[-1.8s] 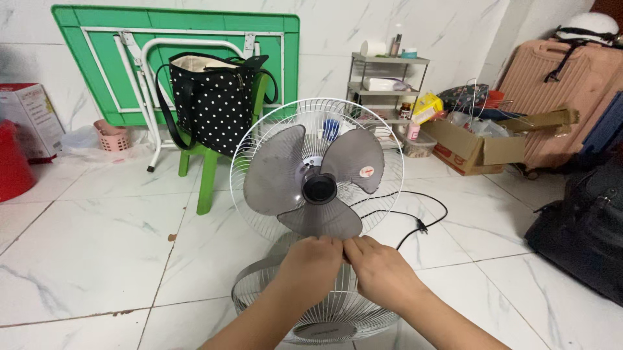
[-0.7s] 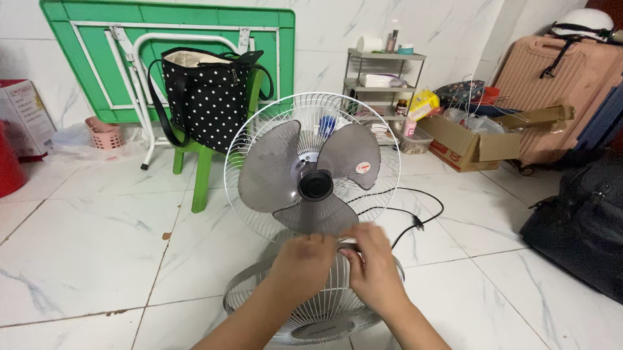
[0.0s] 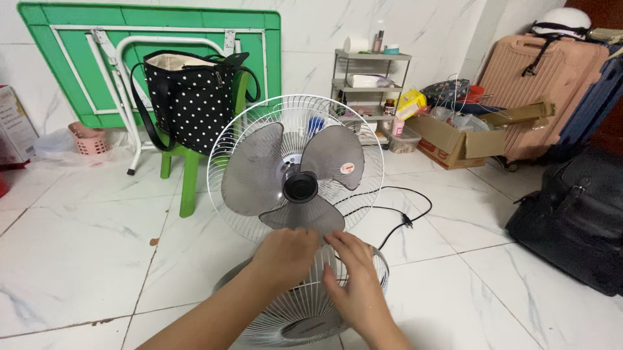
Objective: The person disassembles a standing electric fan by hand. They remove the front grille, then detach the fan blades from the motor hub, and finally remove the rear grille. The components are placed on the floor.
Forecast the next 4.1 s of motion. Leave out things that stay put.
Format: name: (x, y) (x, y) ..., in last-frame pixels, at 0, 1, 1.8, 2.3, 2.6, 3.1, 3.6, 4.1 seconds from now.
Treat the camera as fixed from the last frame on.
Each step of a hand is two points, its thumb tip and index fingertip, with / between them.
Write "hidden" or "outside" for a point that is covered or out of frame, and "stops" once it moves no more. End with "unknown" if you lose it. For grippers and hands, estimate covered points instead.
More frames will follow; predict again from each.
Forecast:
white wire front fan grille: (304, 299) (321, 301) (335, 297) (335, 301) (343, 302) (383, 310) (313, 280) (296, 291)
gray plastic grille rim ring: (302, 287) (320, 288) (332, 287) (333, 289) (342, 292) (400, 295) (327, 279) (310, 295)
left hand: (310, 251)/(307, 246) (291, 279)/(289, 277) (330, 258)/(319, 258) (336, 244)/(324, 252) (332, 249)/(324, 244) (373, 304)/(348, 281) (370, 232)/(351, 165) (268, 210)/(271, 206)
right hand: (327, 269)/(328, 236) (320, 260)/(324, 249) (353, 247)/(354, 243) (359, 239)/(361, 239) (363, 249)/(369, 246) (385, 244)/(376, 246) (367, 176)/(356, 175) (382, 183)/(373, 167)

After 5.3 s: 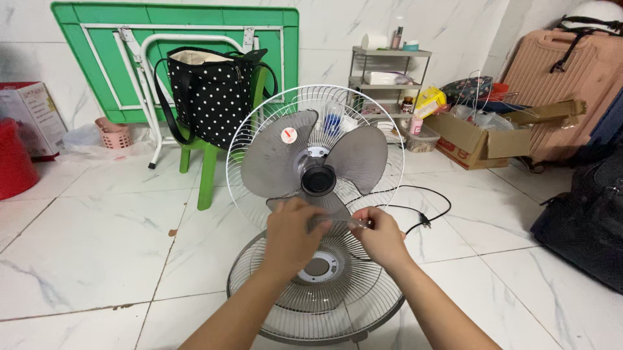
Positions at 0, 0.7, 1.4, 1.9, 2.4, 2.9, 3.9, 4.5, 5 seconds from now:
white wire front fan grille: (316, 272) (318, 274) (323, 274) (320, 274) (347, 307) (346, 313) (348, 315) (353, 309) (350, 308)
gray plastic grille rim ring: (316, 280) (316, 278) (321, 278) (324, 282) (357, 309) stops
left hand: (328, 225)/(320, 211) (327, 221)/(331, 217) (332, 224)/(339, 220) (349, 233)/(343, 221) (337, 247)/(349, 245) (355, 252)/(343, 258) (360, 254)/(350, 258) (366, 249)/(366, 250) (360, 236)/(363, 232)
right hand: (352, 227)/(355, 223) (345, 227)/(352, 224) (351, 227)/(360, 225) (362, 238)/(366, 228) (356, 249)/(365, 243) (369, 243)/(369, 242) (374, 252)/(378, 249) (382, 248)/(388, 245) (367, 240)/(375, 239)

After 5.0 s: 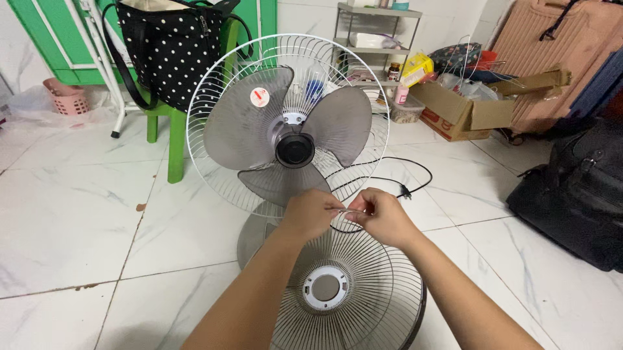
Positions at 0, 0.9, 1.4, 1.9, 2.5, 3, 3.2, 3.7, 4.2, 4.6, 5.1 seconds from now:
white wire front fan grille: (326, 287) (326, 290) (329, 292) (329, 292) (338, 287) (342, 287) (346, 287) (349, 291) stops
gray plastic grille rim ring: (336, 292) (335, 292) (338, 292) (339, 294) (344, 291) (352, 290) (358, 289) (360, 293) stops
left hand: (340, 211)/(343, 207) (338, 216)/(338, 209) (344, 219)/(345, 214) (341, 230)/(346, 216) (294, 233)/(296, 229) (305, 232)/(304, 233) (307, 230)/(306, 234) (313, 225)/(309, 239) (311, 225)/(308, 238) (311, 225)/(307, 238) (316, 236)/(313, 239)
right hand: (347, 216)/(355, 215) (354, 210)/(352, 212) (360, 211)/(360, 214) (364, 219)/(363, 217) (350, 218)/(355, 211) (323, 227)/(325, 220) (326, 226)/(327, 219) (337, 223)/(334, 220) (337, 224)/(333, 222) (332, 221)/(332, 222) (333, 226)/(335, 224)

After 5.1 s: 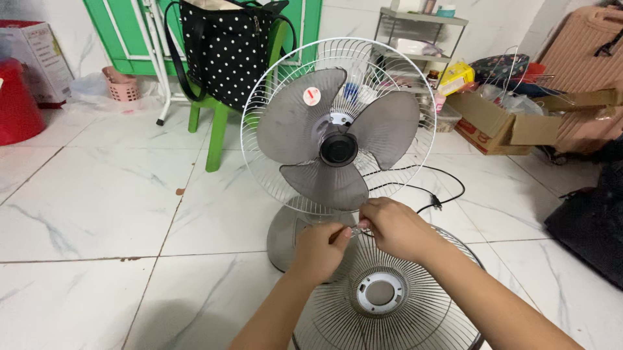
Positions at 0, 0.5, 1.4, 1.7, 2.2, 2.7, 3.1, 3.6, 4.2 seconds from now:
white wire front fan grille: (380, 292) (380, 294) (360, 285) stops
gray plastic grille rim ring: (389, 296) (390, 297) (369, 293) (366, 297) (370, 292) stops
left hand: (349, 233)/(345, 236) (355, 236)/(346, 244) (357, 222)/(356, 218) (359, 221)/(354, 221) (361, 215)/(352, 225) (365, 218)/(350, 233) (366, 216)/(352, 233) (362, 212)/(346, 232) (365, 214)/(347, 234)
right hand: (367, 225)/(369, 223) (359, 243)/(363, 226) (365, 221)/(366, 211) (372, 225)/(361, 208) (379, 218)/(367, 206) (376, 225)/(376, 220) (377, 218)/(375, 216) (375, 210)/(375, 215) (376, 213)/(386, 217)

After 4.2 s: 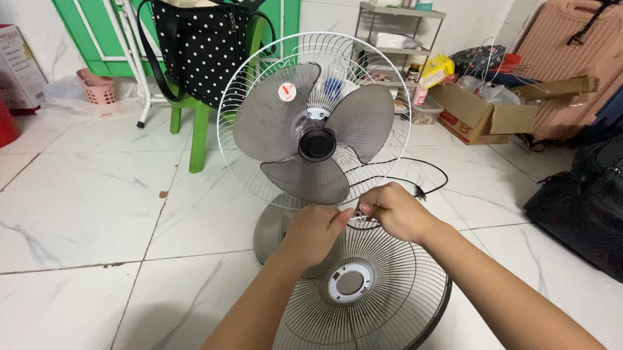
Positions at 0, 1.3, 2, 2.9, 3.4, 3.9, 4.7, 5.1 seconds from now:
white wire front fan grille: (350, 283) (365, 285) (369, 287) (366, 290) (362, 291) (356, 284) (362, 287) (361, 287)
gray plastic grille rim ring: (360, 289) (378, 290) (381, 292) (378, 296) (372, 295) (364, 290) (368, 294) (367, 295)
left hand: (351, 210)/(335, 232) (369, 220)/(357, 238) (375, 227)/(368, 243) (379, 236)/(375, 245) (384, 241)/(368, 243) (373, 233)/(370, 225) (358, 243)/(358, 245) (355, 241)/(344, 256)
right hand: (363, 209)/(373, 213) (367, 211)/(384, 227) (368, 205)/(384, 231) (368, 202)/(383, 230) (362, 199)/(386, 224) (363, 205)/(377, 222) (385, 230)/(377, 233) (389, 236)/(377, 233)

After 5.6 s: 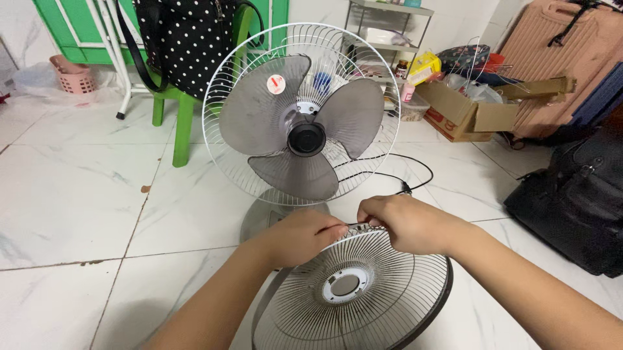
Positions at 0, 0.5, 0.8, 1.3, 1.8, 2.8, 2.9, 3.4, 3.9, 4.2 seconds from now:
white wire front fan grille: (347, 285) (358, 281) (357, 282) (356, 280) (349, 278) (359, 216) (353, 212) (311, 226) (296, 217) (257, 218)
gray plastic grille rim ring: (352, 294) (362, 287) (361, 288) (358, 288) (349, 286) (336, 284) stops
left hand: (345, 232)/(340, 241) (315, 252)/(314, 252) (315, 243)/(315, 250) (314, 255)/(322, 248) (302, 241)/(309, 240) (259, 212)/(286, 200) (270, 216)/(282, 193) (200, 188)/(225, 193) (173, 180)/(206, 185) (131, 169)/(164, 172)
right hand: (389, 234)/(366, 224) (414, 226)/(385, 212) (410, 222)/(389, 214) (402, 214)/(390, 214) (382, 218)/(375, 208) (469, 160)/(467, 169) (467, 161)/(465, 169) (433, 170)/(415, 176) (418, 174)/(398, 170) (381, 201)/(368, 194)

